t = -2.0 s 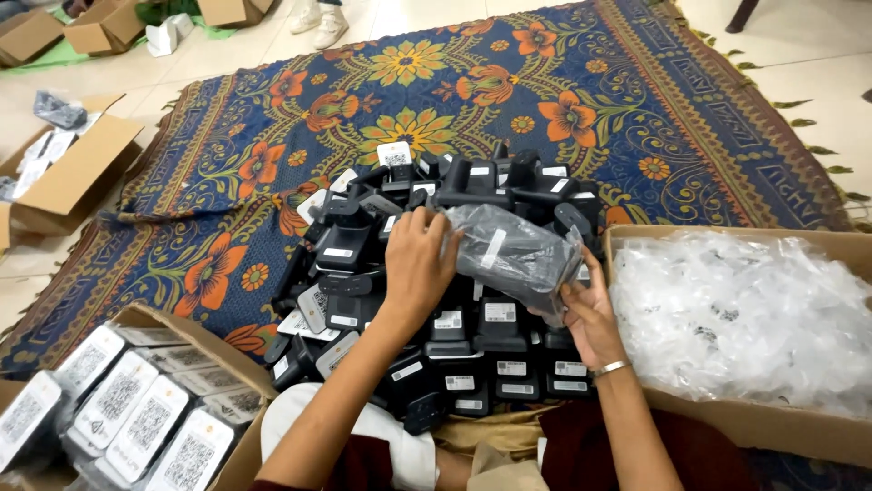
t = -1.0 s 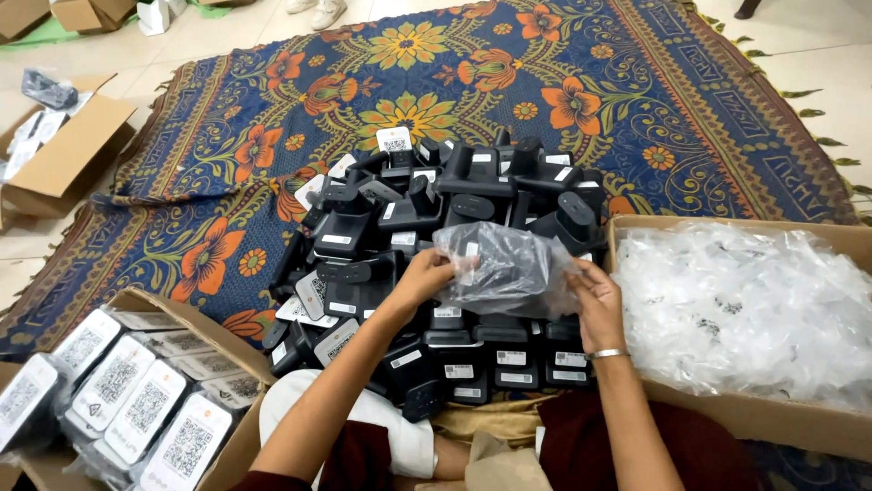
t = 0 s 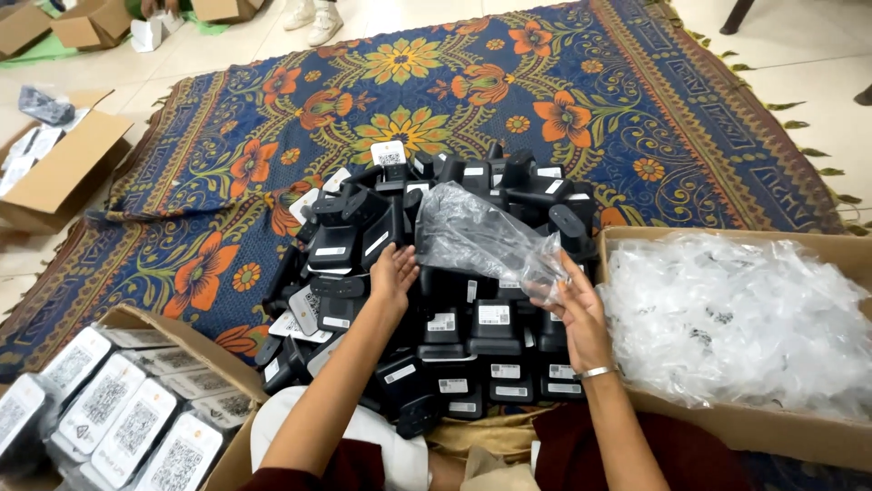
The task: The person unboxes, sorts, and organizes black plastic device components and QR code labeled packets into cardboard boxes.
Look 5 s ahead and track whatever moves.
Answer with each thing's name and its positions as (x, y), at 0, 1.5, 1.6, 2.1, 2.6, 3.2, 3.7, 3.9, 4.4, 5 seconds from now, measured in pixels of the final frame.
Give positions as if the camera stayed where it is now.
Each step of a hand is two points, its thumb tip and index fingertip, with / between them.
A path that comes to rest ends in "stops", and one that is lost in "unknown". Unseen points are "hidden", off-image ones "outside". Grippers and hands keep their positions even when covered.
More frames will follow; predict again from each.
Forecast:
clear plastic bag: (484, 243) (644, 373) (635, 372) hidden hidden hidden hidden hidden hidden hidden
black QR code device: (18, 420) (18, 420) (18, 420) (18, 420) (18, 420) (18, 420) (30, 402) (31, 411) (55, 297) (464, 303)
clear plastic bag: (20, 424) (20, 424) (20, 424) (20, 424) (20, 424) (20, 424) (31, 405) (31, 414) (73, 290) (461, 299)
left hand: (392, 245)/(409, 248) (617, 379)/(623, 368) (604, 382)/(609, 374) (580, 349)/(624, 334) (346, 326)/(348, 280) (106, 391)/(53, 367) (76, 418)/(16, 381) (68, 422)/(8, 390) (122, 307)/outside (457, 333)/(405, 281)
right hand: (562, 283)/(559, 252) (648, 346)/(650, 339) (629, 340)/(627, 347) (643, 356)/(653, 331) (378, 404)/(365, 332) (144, 466)/(121, 420) (130, 459)/(116, 431) (130, 462)/(115, 433) (199, 430)/(194, 376) (528, 327)/(503, 317)

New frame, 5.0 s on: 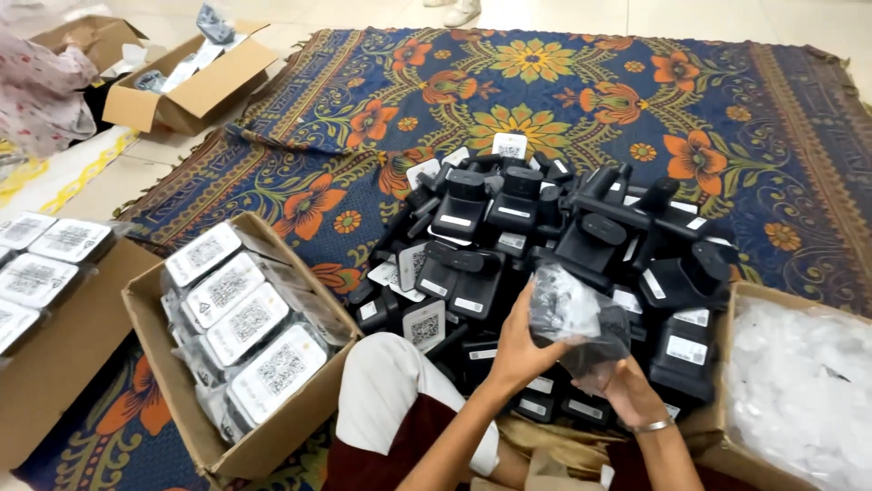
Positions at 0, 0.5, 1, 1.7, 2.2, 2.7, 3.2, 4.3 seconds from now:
black QR code device: (575, 316) (609, 335) (604, 339) (626, 315) (627, 318) (624, 344) (530, 239) (513, 251)
clear plastic bag: (572, 311) (613, 336) (610, 337) (641, 314) (644, 322) (643, 345) (708, 304) (853, 341)
left hand: (579, 340)/(537, 278) (575, 357)/(534, 309) (532, 315)/(549, 310) (547, 291)/(552, 298) (561, 292)/(557, 285) (621, 334)/(609, 312) (510, 237)/(509, 243) (766, 381)/(793, 338)
right hand: (623, 358)/(592, 341) (675, 350)/(637, 317) (644, 359)/(624, 343) (650, 358)/(640, 332) (667, 353)/(649, 331) (665, 358)/(653, 336) (742, 353)/(764, 330) (768, 387)/(775, 367)

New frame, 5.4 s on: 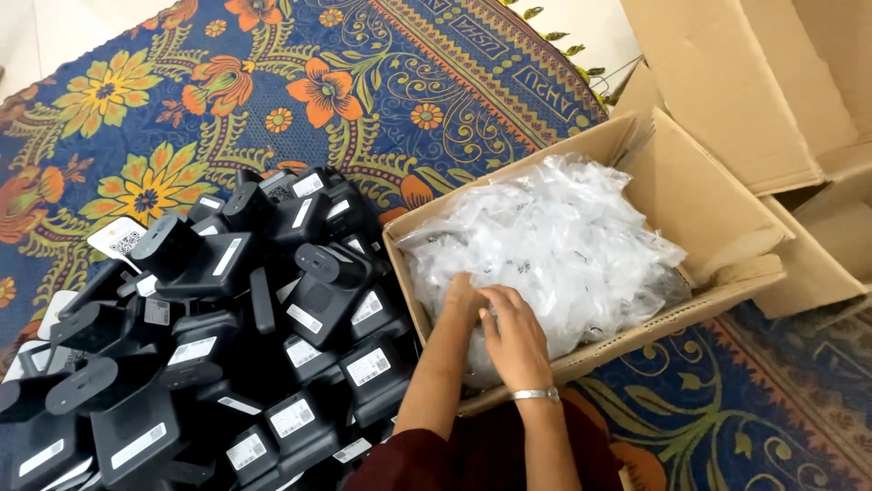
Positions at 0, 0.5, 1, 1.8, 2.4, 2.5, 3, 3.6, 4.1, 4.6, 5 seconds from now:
black QR code device: outside outside outside outside outside outside outside (157, 471) (227, 418) (236, 405) (233, 410)
clear plastic bag: outside outside outside outside outside outside outside (149, 466) (221, 423) (214, 419) (209, 424)
left hand: (498, 295)/(496, 289) (460, 329)/(473, 320) (249, 437)/(266, 399) outside outside outside outside outside outside/(75, 462) outside outside/(93, 479)
right hand: (483, 310)/(483, 289) (511, 294)/(508, 279) (296, 468)/(269, 473) outside outside outside outside (250, 471)/(239, 454) (319, 380)/(302, 366) (343, 354)/(324, 346) (334, 357)/(313, 343)

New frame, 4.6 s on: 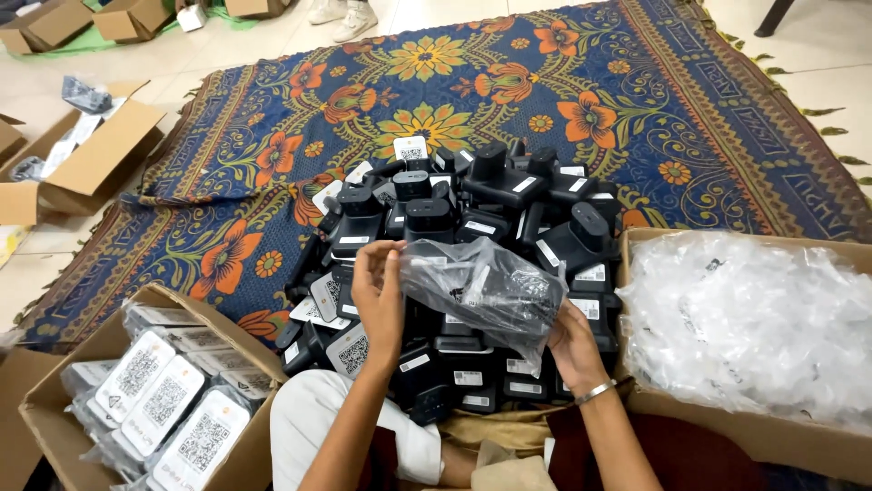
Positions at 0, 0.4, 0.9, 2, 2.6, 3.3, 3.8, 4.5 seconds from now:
black QR code device: (493, 291) (492, 293) (522, 297) (433, 279) (369, 280) (377, 297) stops
clear plastic bag: (480, 289) (479, 290) (506, 301) (504, 281) (479, 257) (431, 272) (609, 292) (618, 334)
left hand: (391, 251)/(396, 245) (456, 272)/(450, 269) (435, 277)/(469, 279) (402, 273)/(416, 279) (349, 301)/(365, 298) (377, 297)/(383, 292) (601, 340)/(613, 316) (619, 369)/(618, 364)
right hand: (558, 308)/(545, 295) (556, 305)/(542, 287) (570, 298)/(556, 288) (579, 292)/(581, 267) (514, 325)/(523, 284) (450, 363)/(447, 328) (613, 339)/(613, 328) (649, 357)/(671, 304)

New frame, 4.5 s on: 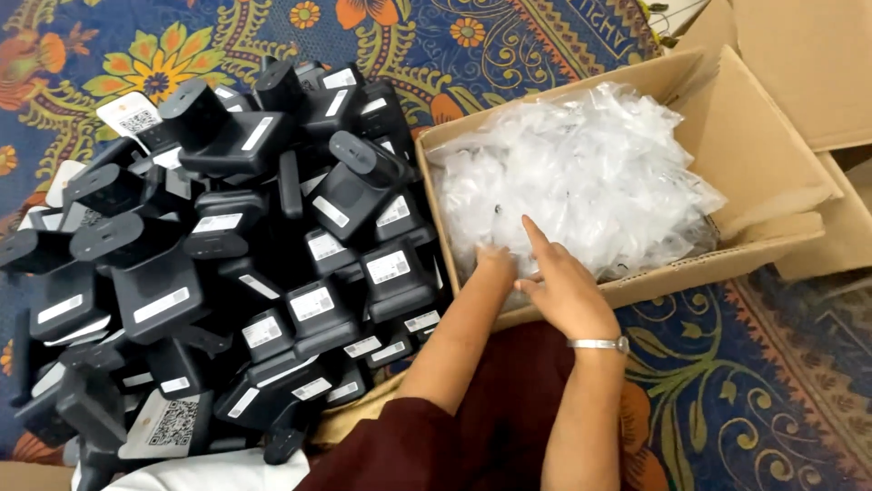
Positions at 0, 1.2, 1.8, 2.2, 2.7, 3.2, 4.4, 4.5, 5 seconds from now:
black QR code device: outside outside outside outside outside outside outside outside (263, 454)
clear plastic bag: outside outside outside outside outside outside outside outside (240, 453)
left hand: (507, 282)/(505, 275) (516, 245)/(549, 200) (503, 285)/(506, 260) (523, 294)/(512, 267) (497, 301)/(506, 269) (34, 459)/outside outside outside (209, 438)/(247, 406)
right hand: (517, 292)/(523, 222) (521, 299)/(522, 247) (531, 282)/(524, 258) (521, 275)/(500, 253) (498, 253)/(495, 244) outside outside outside outside/(322, 399)

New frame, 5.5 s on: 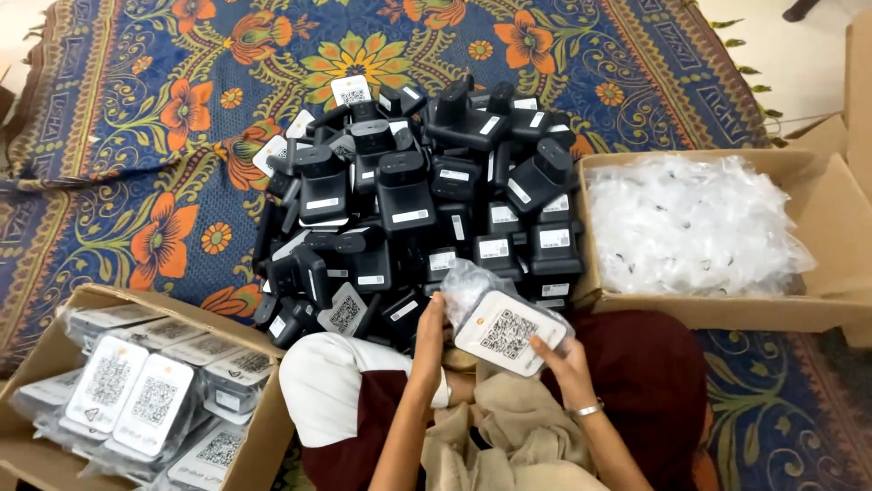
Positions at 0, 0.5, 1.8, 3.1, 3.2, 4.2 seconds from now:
black QR code device: (510, 331) (512, 308) (531, 204) stops
clear plastic bag: (500, 321) (518, 307) (646, 253) (659, 288) (677, 276) (622, 271)
left hand: (435, 298)/(456, 310) (480, 323)/(485, 321) (512, 216)/(521, 209) (650, 261)/(653, 252) (665, 260)/(669, 248) (601, 271)/(618, 236)
right hand: (532, 343)/(529, 329) (567, 291)/(568, 297) (720, 294)/(728, 283) (650, 290)/(663, 267) (669, 275)/(680, 259) (607, 293)/(598, 287)

